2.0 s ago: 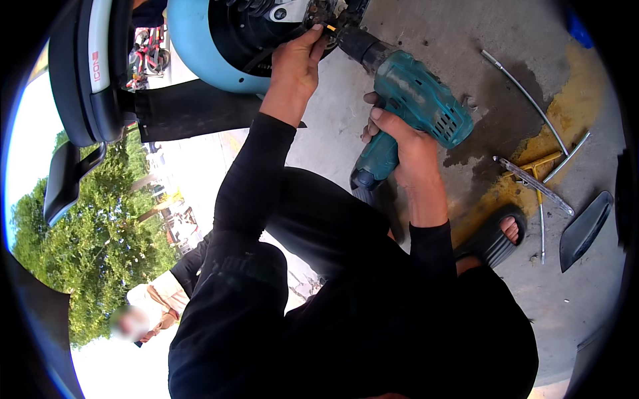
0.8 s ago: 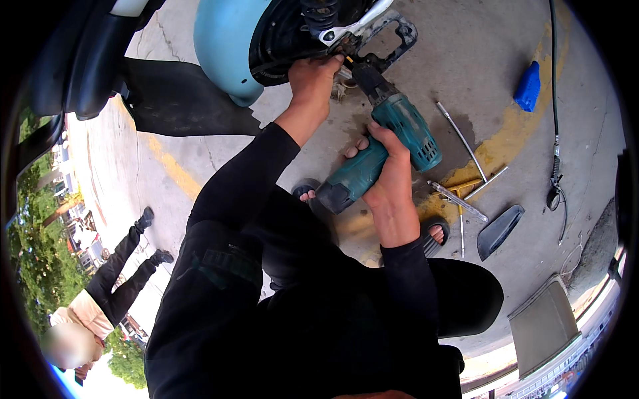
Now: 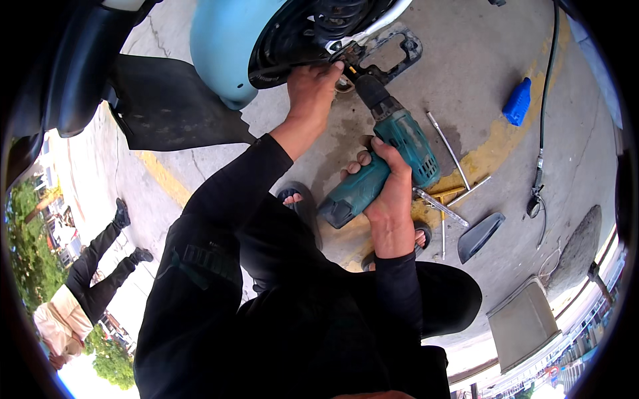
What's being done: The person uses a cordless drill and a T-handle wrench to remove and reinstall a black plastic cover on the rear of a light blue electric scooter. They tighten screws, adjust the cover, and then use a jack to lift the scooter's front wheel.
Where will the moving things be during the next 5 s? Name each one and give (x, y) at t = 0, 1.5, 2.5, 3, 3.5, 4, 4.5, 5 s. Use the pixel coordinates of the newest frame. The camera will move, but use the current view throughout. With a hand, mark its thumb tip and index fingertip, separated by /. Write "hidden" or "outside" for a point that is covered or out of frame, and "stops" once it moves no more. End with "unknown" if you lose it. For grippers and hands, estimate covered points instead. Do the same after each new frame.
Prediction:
teal cordless drill: (397, 145) (467, 132) stops
long silver T-handle socket wrench: (452, 156) (444, 143) (410, 144) (403, 129) (389, 126) (396, 123) (399, 119) (402, 127)
left hand: (342, 64)/(338, 58) (333, 55)/(325, 64) (335, 53)/(336, 57) (334, 53)/(330, 58) (330, 54)/(331, 59) (374, 92)/(368, 94) (336, 62)/(335, 51) (334, 58)/(335, 50)
right hand: (379, 140)/(372, 141) (457, 179)/(464, 175) (437, 191)/(440, 175) (432, 177)/(434, 163) (416, 174)/(419, 160) (420, 168)/(425, 155) (423, 170)/(426, 158) (429, 179)/(433, 164)

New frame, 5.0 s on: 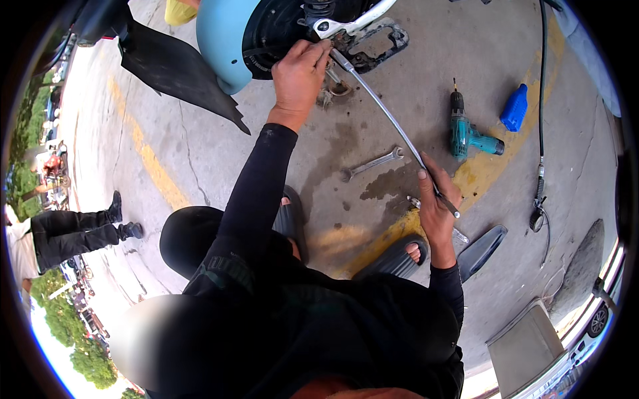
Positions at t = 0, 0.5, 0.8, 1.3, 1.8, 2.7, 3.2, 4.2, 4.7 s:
long silver T-handle socket wrench: (393, 122) (392, 117) (385, 115) (386, 121) (399, 127) (396, 132) (394, 129) (399, 115) (404, 110)
left hand: (326, 51)/(327, 43) (327, 52)/(330, 44) (325, 54)/(328, 45) (370, 93)/(399, 109) (369, 84)/(388, 107) (366, 69)/(379, 93) (367, 66)/(381, 87) (308, 44)/(321, 51) (318, 45)/(329, 53)
right hand: (423, 171)/(426, 156) (419, 164)/(422, 150) (414, 172)/(414, 150) (428, 165)/(410, 156) (434, 188)/(414, 197) (433, 195)/(441, 194) (420, 196)/(429, 174) (434, 170)/(434, 147) (435, 172)/(434, 150)

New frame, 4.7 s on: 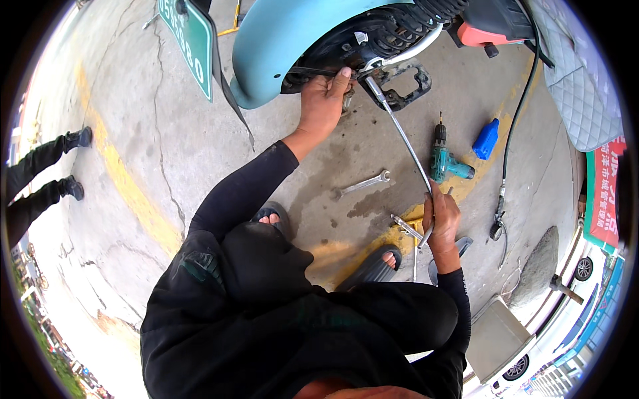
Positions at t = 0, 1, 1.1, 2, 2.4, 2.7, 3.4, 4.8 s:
long silver T-handle socket wrench: (407, 143) (396, 164) (403, 160) (396, 160) (397, 163) (395, 158) (406, 175) (411, 180)
left hand: (348, 71)/(352, 80) (401, 135)/(400, 157) (404, 133)/(403, 156) (396, 110)/(392, 131) (389, 102)/(387, 124) (378, 103)/(365, 104) (344, 83)/(353, 71) (319, 54)/(320, 74)
right hand: (428, 198)/(432, 181) (430, 218)/(436, 205) (423, 230)/(449, 213) (425, 216)/(412, 221) (424, 215)/(421, 214) (424, 195)/(407, 188) (425, 219)/(412, 206) (386, 90)/(380, 93)

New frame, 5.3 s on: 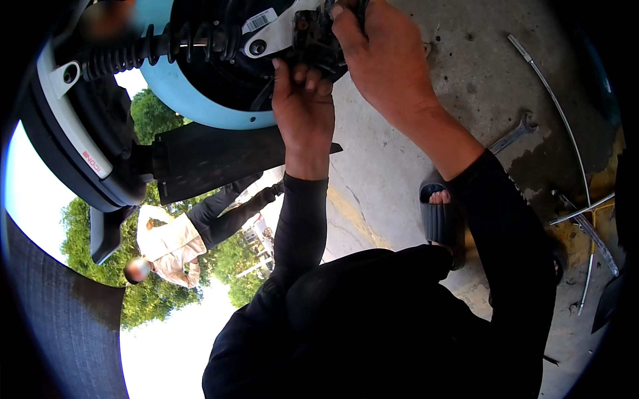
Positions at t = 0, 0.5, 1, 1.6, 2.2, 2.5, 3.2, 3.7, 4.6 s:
left hand: (269, 65)/(294, 79) (272, 63)/(290, 65) (271, 63)/(290, 70) (271, 63)/(288, 69) (279, 57)/(299, 77) (278, 54)/(297, 72) (279, 58)/(298, 59) (309, 47)/(328, 36) (319, 36)/(331, 52)
right hand: (344, 10)/(360, 23) (341, 5)/(358, 13) (353, 6)/(363, 25) (344, 5)/(360, 14) (318, 98)/(327, 86) (345, 25)/(357, 46) (334, 32)/(352, 42) (332, 35)/(353, 42) (586, 183)/(594, 183)

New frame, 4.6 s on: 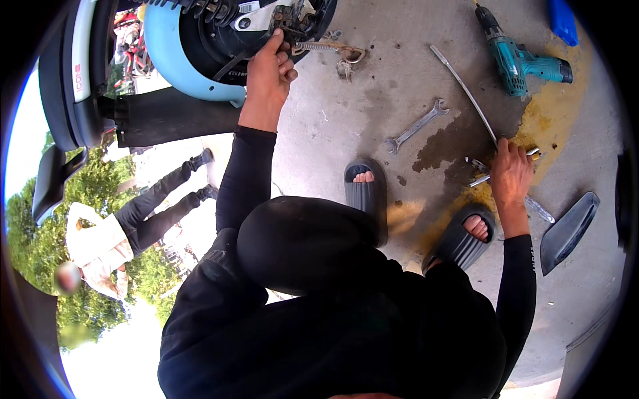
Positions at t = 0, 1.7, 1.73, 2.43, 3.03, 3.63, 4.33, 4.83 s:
long silver T-handle socket wrench: (476, 107) (392, 135) (392, 134) (393, 128) (382, 93) (379, 72) (372, 75) (384, 78)
left hand: (280, 32)/(286, 46) (279, 76)/(293, 73) (279, 77)/(291, 74) (281, 67)/(295, 61) (270, 45)/(273, 42) (288, 43)/(283, 36) (262, 49)/(270, 49) (248, 50)/(272, 48)
right hand: (498, 151)/(506, 149) (449, 189)/(447, 174) (448, 189)/(447, 174) (449, 191)/(448, 175) (434, 143)/(433, 119) (431, 121)/(427, 95) (417, 119)/(418, 109) (422, 122)/(426, 119)

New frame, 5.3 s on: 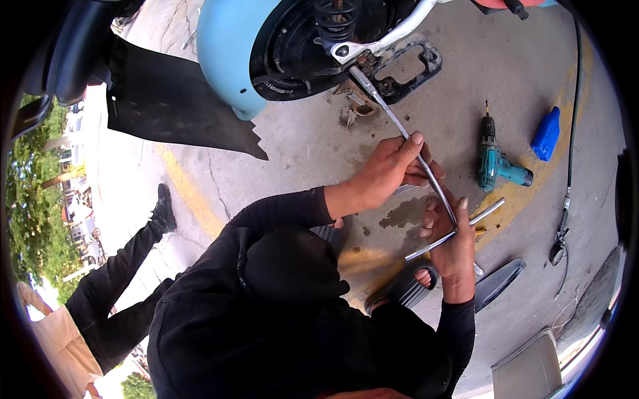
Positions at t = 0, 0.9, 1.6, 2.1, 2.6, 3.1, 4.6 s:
left hand: (420, 132)/(429, 160) (414, 109)/(423, 136) (396, 90)/(409, 119) (388, 87)/(403, 115) (385, 82)/(399, 107) stops
right hand: (463, 202)/(445, 192) (456, 238)/(474, 221) (456, 226)/(446, 232) (458, 231)/(463, 225) (446, 232)/(459, 217) (455, 236)/(473, 224) (469, 222)/(478, 203)

